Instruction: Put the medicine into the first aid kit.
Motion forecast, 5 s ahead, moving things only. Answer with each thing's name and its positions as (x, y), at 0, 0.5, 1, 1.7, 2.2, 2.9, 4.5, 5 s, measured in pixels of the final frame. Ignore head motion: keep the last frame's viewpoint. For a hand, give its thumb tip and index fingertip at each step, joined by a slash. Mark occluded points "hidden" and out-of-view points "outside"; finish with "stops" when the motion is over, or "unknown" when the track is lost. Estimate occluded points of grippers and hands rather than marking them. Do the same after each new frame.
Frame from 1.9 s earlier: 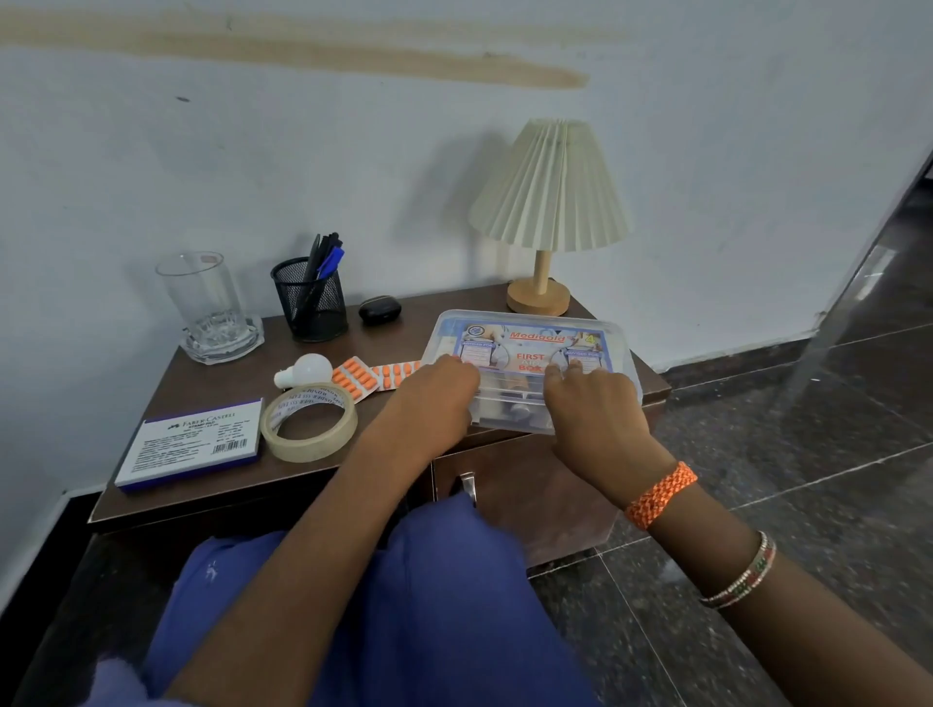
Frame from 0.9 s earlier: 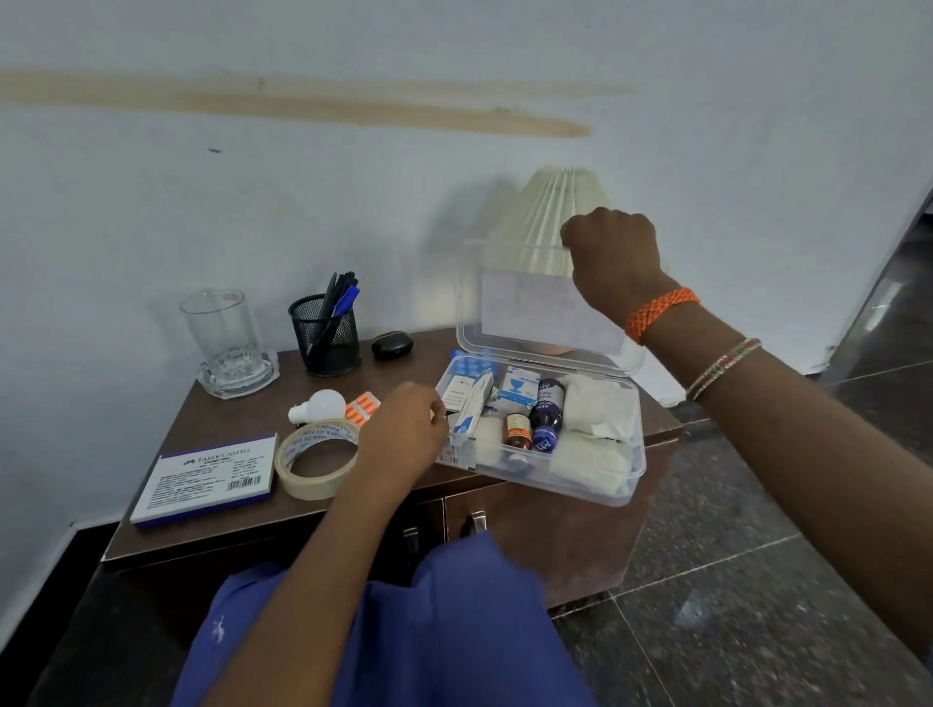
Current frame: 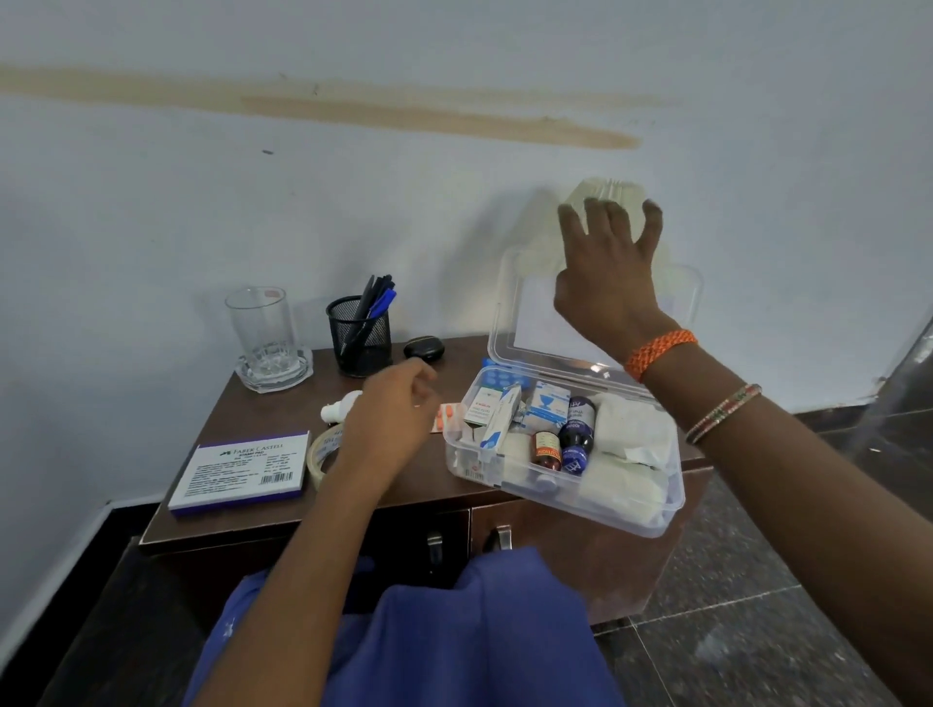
blue pill blister pack: (500, 375) (500, 375) (499, 372) (415, 379) (412, 376) (461, 346) (600, 463) (600, 463)
left hand: (430, 390)/(438, 376) (342, 372)/(359, 349) (378, 382)/(391, 352) (359, 385)/(381, 363) (347, 386)/(372, 363) (452, 363)/(449, 365) (418, 401)/(460, 387) (334, 407)/(364, 377)
right hand: (580, 274)/(573, 212) (402, 405)/(391, 370) (428, 360)/(467, 339) (419, 356)/(425, 347) (422, 386)/(434, 358) (470, 327)/(477, 321) (511, 367)/(517, 373) (407, 418)/(389, 374)

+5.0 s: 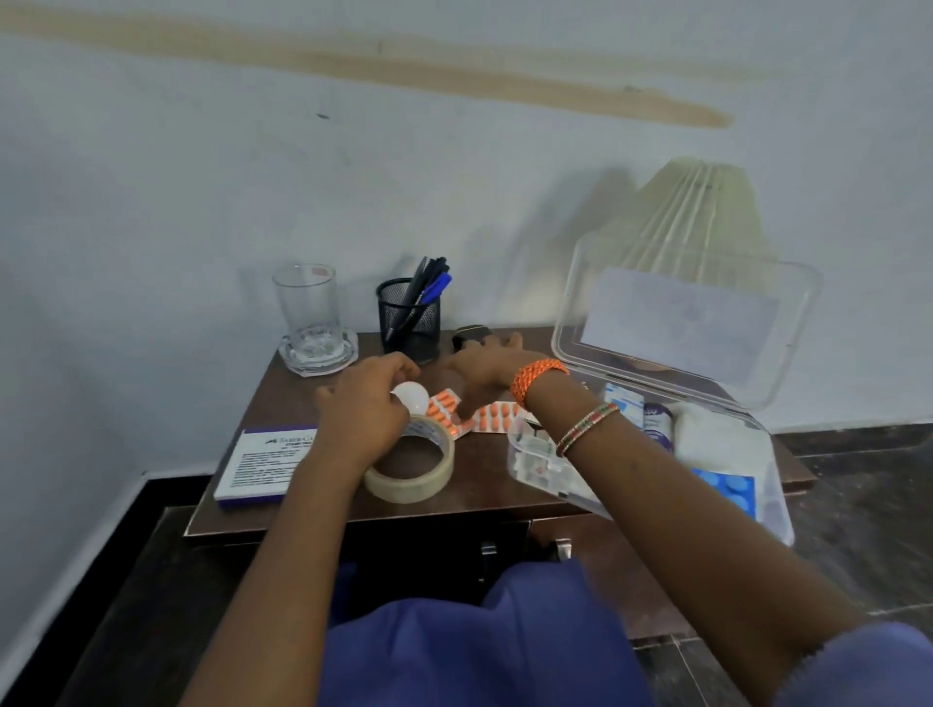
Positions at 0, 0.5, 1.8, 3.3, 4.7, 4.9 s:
orange pill blister pack: (448, 413) (456, 395) (677, 460) (723, 523) hidden hidden
orange pill blister pack: (497, 417) (497, 417) (497, 417) (497, 417) (490, 395) (478, 365)
left hand: (388, 401)/(420, 369) (392, 395)/(423, 369) (642, 427)/(643, 418) (605, 443)/(628, 448) (423, 380)/(447, 363) (431, 368)/(451, 351)
right hand: (460, 415)/(440, 365) (468, 407)/(460, 358) (671, 428)/(663, 427) (715, 460)/(701, 458) (493, 402)/(491, 376) (476, 360)/(471, 345)

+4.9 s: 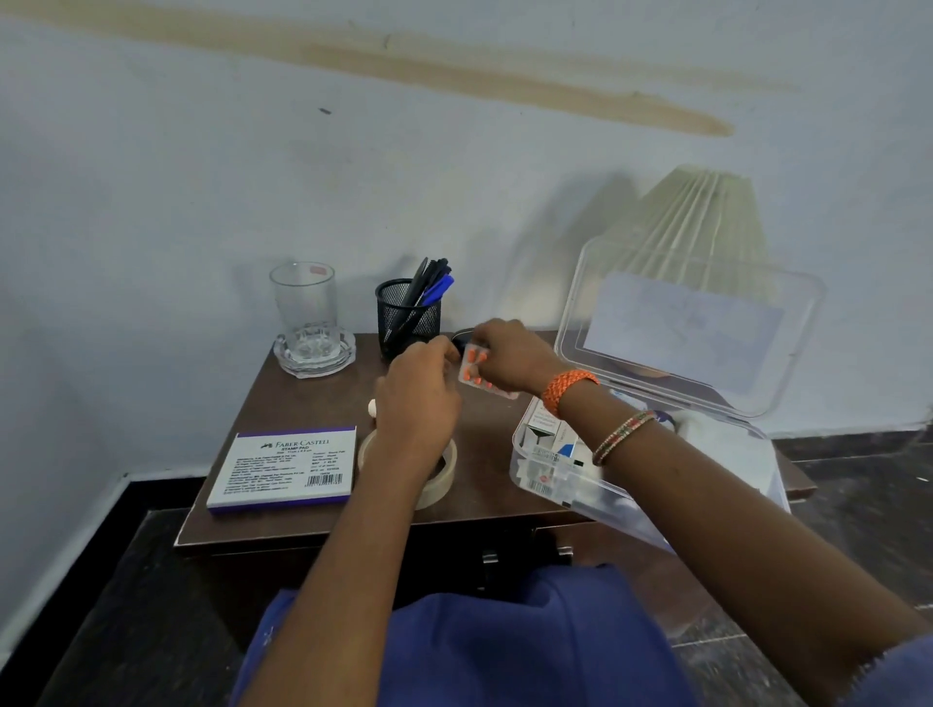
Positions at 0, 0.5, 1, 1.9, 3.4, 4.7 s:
clear plastic first aid box: (663, 449) (663, 449) (663, 449) (660, 463) (654, 444) (661, 420)
orange pill blister pack: (484, 370) (699, 417) (811, 509) (859, 529) (859, 529) hidden
left hand: (436, 372)/(455, 355) (543, 400)/(571, 390) (613, 454)/(638, 449) (587, 432)/(613, 427) (580, 470)/(593, 428) (636, 462)/(639, 420)
right hand: (479, 364)/(474, 349) (683, 379)/(646, 372) (718, 457)/(714, 455) (781, 363)/(786, 361) (776, 482)/(740, 427) (748, 460)/(728, 402)

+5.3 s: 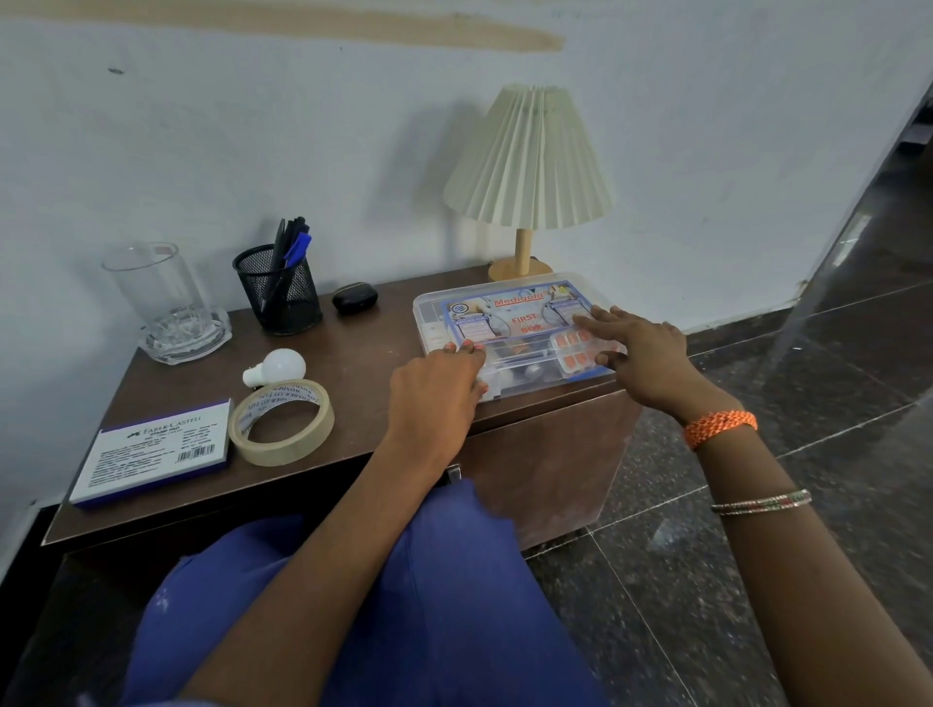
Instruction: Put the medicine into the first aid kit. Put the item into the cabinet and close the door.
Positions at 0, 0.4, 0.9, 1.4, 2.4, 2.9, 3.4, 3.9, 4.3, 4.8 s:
right brown cabinet door: (542, 466) (542, 466) (542, 466) (548, 493) (599, 558) (655, 593) (742, 602) (778, 587) (770, 589) (769, 583)
left hand: (485, 371)/(481, 336) (489, 366)/(485, 337) (457, 413)/(467, 409) (403, 459)/(413, 441) (550, 446)/(537, 488) (600, 472)/(626, 545) (655, 538)/(664, 498) (641, 498)/(627, 457) (619, 488)/(616, 466) (421, 457)/(444, 455)
right hand: (596, 353)/(579, 307) (606, 369)/(576, 326) (509, 424)/(510, 424) (462, 459)/(477, 451) (564, 505)/(550, 522) (608, 499)/(619, 479) (702, 515)/(708, 503) (736, 497)/(742, 482) (729, 495)/(747, 442) (477, 483)/(472, 459)

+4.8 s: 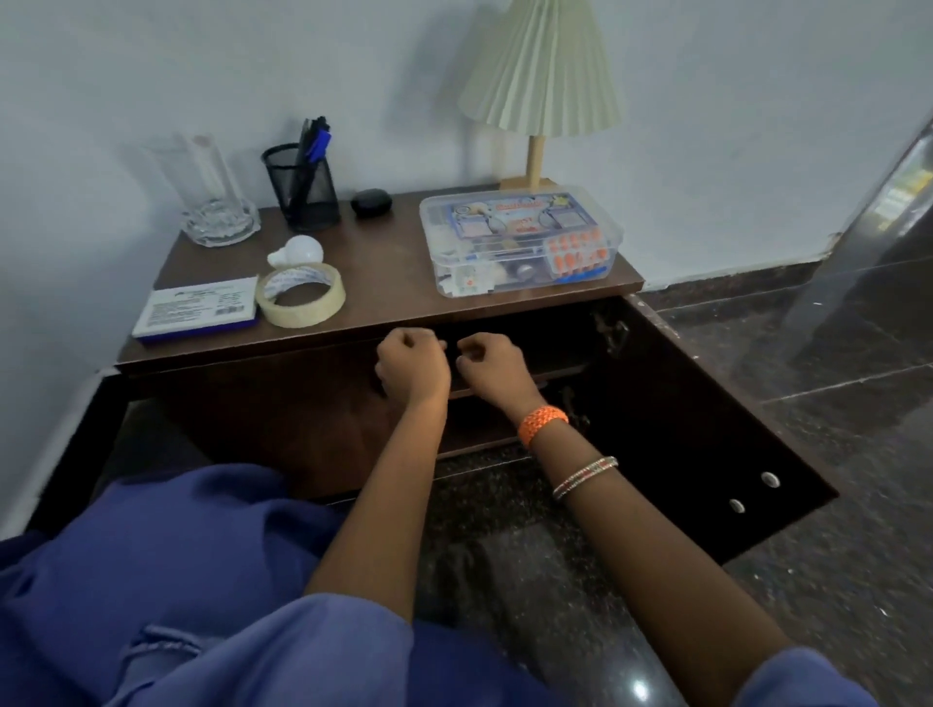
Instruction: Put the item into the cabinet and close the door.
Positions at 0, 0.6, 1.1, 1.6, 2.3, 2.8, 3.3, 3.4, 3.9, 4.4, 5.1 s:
left brown cabinet door: (292, 423) (291, 433) (304, 455) (291, 485) (220, 566) (137, 582) (134, 563) (136, 558) (130, 483) stops
left hand: (415, 334)/(435, 333) (299, 360)/(263, 388) (319, 366)/(225, 425) (320, 419)/(231, 436) (208, 520)/(186, 478) (31, 583)/(21, 534) (30, 572)/(27, 528) (36, 544)/(29, 511) (72, 345)/(52, 310) (396, 273)/(365, 239) (458, 222)/(429, 234)
right hand: (463, 362)/(461, 346) (388, 363)/(396, 351) (377, 415)/(394, 402) (319, 455)/(365, 474) (186, 483)/(163, 462) (87, 542)/(93, 475) (90, 536)/(81, 477) (91, 530)/(60, 476) (131, 329)/(112, 323) (454, 196)/(437, 189) (608, 209)/(592, 237)

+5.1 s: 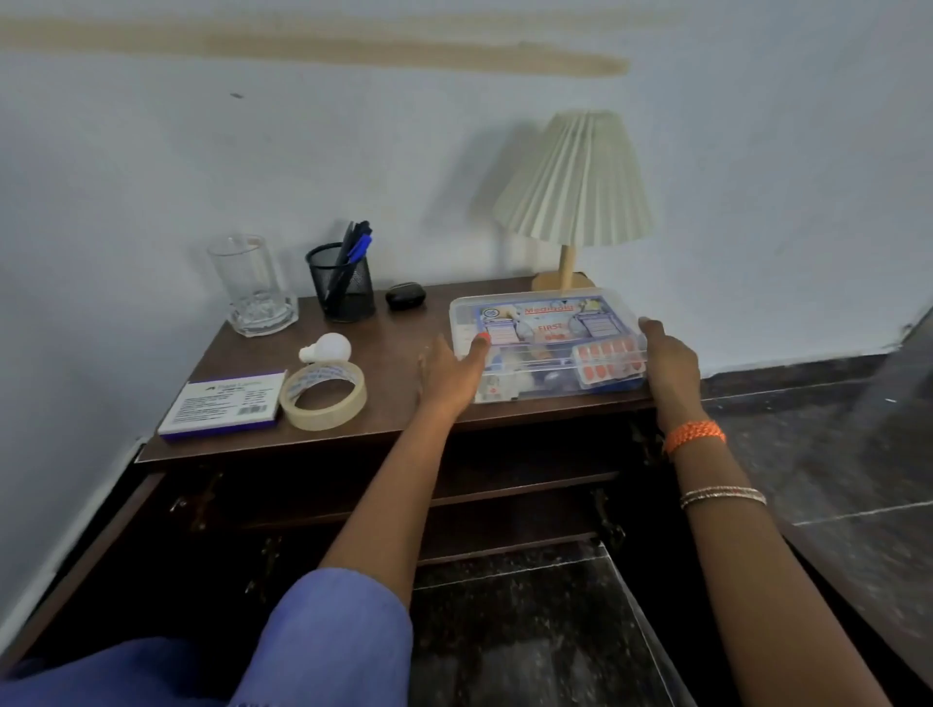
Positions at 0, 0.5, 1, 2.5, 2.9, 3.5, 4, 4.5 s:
clear plastic first aid box: (550, 344) (537, 356) (530, 410) (518, 477) (537, 452) (539, 445) (541, 445) (542, 467)
left hand: (486, 328)/(457, 335) (453, 364)/(458, 366) (417, 436)/(417, 396) (473, 514)/(448, 486) (486, 500)/(470, 464) (483, 512)/(479, 473) (450, 497)/(459, 460) (335, 455)/(347, 418)
right hand: (644, 318)/(628, 343) (629, 340)/(615, 356) (635, 449)/(612, 419) (529, 514)/(567, 467) (533, 489)/(523, 447) (541, 466)/(522, 430) (544, 460)/(530, 440) (417, 458)/(411, 459)

